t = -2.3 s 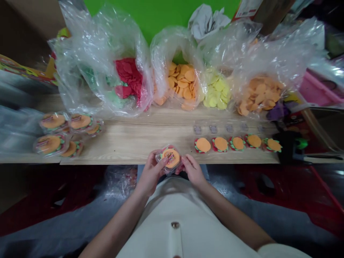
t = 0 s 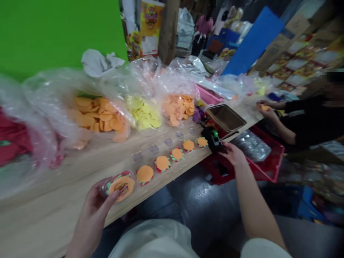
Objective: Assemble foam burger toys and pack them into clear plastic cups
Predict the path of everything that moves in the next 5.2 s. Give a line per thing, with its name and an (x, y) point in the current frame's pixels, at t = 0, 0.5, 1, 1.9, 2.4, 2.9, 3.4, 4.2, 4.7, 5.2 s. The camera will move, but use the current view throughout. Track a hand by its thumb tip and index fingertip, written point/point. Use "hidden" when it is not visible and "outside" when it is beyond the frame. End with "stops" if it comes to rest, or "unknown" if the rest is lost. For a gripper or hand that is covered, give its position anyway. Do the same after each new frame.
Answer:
foam burger in clear plastic case: (120, 186) (118, 182) (92, 192) (75, 197) (1, 236) outside stops
foam burger in clear plastic case: (145, 174) (145, 174) (145, 174) (145, 174) (145, 174) (145, 174) (145, 174) (110, 190) (101, 193) (97, 193)
left hand: (118, 190)/(114, 179) (112, 186)/(111, 178) (61, 210)/(66, 199) (31, 226)/(36, 213) outside outside (132, 183)/(132, 181) (98, 194)/(98, 196) (76, 201)/(84, 198) (75, 204)/(84, 201)
right hand: (227, 144)/(226, 144) (214, 155)/(211, 155) (98, 209)/(107, 178) (70, 218)/(70, 223) outside (134, 176)/(136, 172) (133, 149)/(134, 151) (131, 196)/(110, 193) (115, 188)/(117, 187) (109, 189)/(107, 200)

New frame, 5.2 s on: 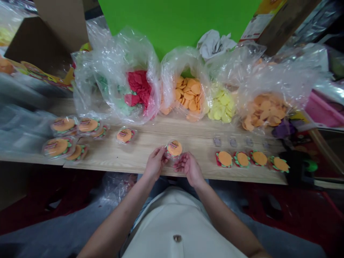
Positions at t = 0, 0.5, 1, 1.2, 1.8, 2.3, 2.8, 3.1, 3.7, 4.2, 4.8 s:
foam burger in clear plastic case: (174, 149) (179, 176) (176, 188) (178, 177) (180, 170) (173, 203) (174, 178) (170, 179) (173, 207) (177, 208) (180, 216)
left hand: (166, 148)/(167, 149) (170, 169)/(173, 166) (168, 178)/(168, 178) (169, 172)/(170, 169) (168, 172)/(166, 172) (167, 192)/(165, 193) (164, 182)/(165, 170) (160, 173)/(164, 169) (168, 199)/(170, 195) (172, 201)/(173, 194) (179, 208)/(182, 206)
right hand: (187, 151)/(180, 158) (187, 157)/(188, 165) (180, 164)/(184, 175) (185, 155)/(187, 166) (192, 156)/(190, 166) (172, 182)/(179, 191) (185, 165)/(185, 176) (184, 172)/(184, 183) (171, 200)/(176, 205) (178, 202)/(182, 207) (183, 212)/(186, 215)

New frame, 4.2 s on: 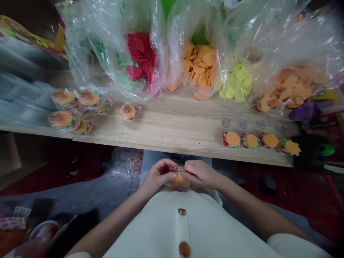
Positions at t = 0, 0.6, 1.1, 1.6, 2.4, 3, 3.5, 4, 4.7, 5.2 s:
foam burger in clear plastic case: (181, 180) (184, 186) (184, 185) (186, 193) (190, 129) (193, 130) (200, 126) (187, 127) (181, 125) (115, 104)
left hand: (177, 174)/(178, 168) (184, 180)/(186, 178) (186, 179)/(186, 177) (189, 184)/(189, 185) (195, 130)/(191, 124) (198, 129)/(195, 125) (204, 125)/(202, 121) (189, 128)/(185, 121) unknown
right hand: (182, 175)/(186, 179) (186, 183)/(190, 186) (190, 183)/(193, 185) (191, 189)/(194, 192) outside outside (239, 151)/(236, 142) (194, 139)/(201, 123) (187, 135)/(182, 137) (168, 158)/(164, 158)

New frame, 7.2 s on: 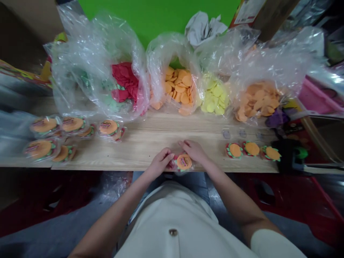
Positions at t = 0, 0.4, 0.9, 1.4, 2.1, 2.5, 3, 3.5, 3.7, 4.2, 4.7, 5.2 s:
foam burger in clear plastic case: (183, 162) (174, 192) (174, 180) (172, 194) (171, 193) (169, 187) (168, 201) (169, 176) (171, 172) (173, 170) (180, 154) (179, 169)
left hand: (174, 154)/(171, 158) (165, 182)/(164, 185) (170, 181)/(169, 169) (164, 184)/(166, 183) (161, 181)/(161, 183) (163, 177)/(166, 176) (163, 184)/(165, 190) (169, 175)/(161, 169) (172, 173)/(164, 167) (163, 162)/(166, 163) (171, 164)/(169, 162) (166, 173)/(164, 172)
right hand: (181, 142)/(184, 151) (170, 169)/(174, 179) (179, 164)/(178, 173) (172, 174)/(175, 183) (179, 179)/(181, 186) (175, 176)/(179, 183) (175, 187)/(180, 195) (181, 165)/(178, 175) (182, 162)/(180, 172) (183, 158)/(182, 168) (192, 151)/(184, 156) (185, 152)/(189, 162)

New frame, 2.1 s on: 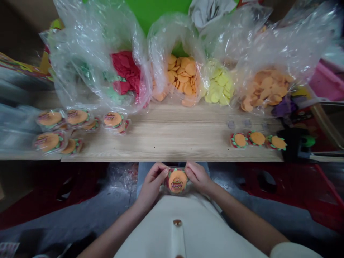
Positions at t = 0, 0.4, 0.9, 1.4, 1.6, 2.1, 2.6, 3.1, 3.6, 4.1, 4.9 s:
foam burger in clear plastic case: (177, 181) (175, 175) (175, 189) (174, 166) (176, 162) (178, 161) (185, 144) (184, 159) (179, 184) (180, 195) (182, 151)
left hand: (168, 169)/(168, 172) (170, 166)/(172, 165) (170, 172)/(172, 178) (176, 163)/(168, 159) (178, 162)/(170, 157) (169, 152)/(172, 153) (178, 153)/(175, 152) (173, 162)/(171, 161) (172, 180)/(177, 172) (183, 182)/(184, 183) (172, 147)/(181, 148)
right hand: (185, 168)/(188, 174) (182, 164)/(185, 171) (182, 175)/(187, 183) (187, 155)/(184, 164) (187, 152)/(186, 161) (188, 147)/(187, 157) (197, 141)/(189, 146) (191, 142)/(195, 151) (188, 175)/(191, 182) (187, 187)/(192, 193) (197, 153)/(194, 161)

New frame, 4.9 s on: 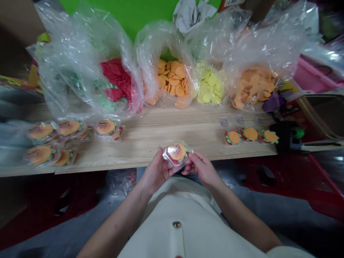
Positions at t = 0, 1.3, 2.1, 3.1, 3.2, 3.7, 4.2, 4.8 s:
foam burger in clear plastic case: (177, 153) (194, 132) (192, 135) (178, 137) (179, 137) (173, 134) (171, 136) (140, 130)
left hand: (166, 151)/(175, 150) (199, 132)/(196, 129) (197, 136)/(191, 132) (174, 138)/(172, 132) (174, 138)/(172, 132) (169, 136)/(166, 130) (162, 141)/(158, 133) (136, 133)/(129, 132)
right hand: (190, 155)/(188, 163) (324, 138)/(316, 140) (310, 154)/(303, 155) (187, 147)/(195, 132) (187, 146)/(194, 132) (185, 149)/(182, 150) (172, 148)/(170, 151) (197, 140)/(193, 140)

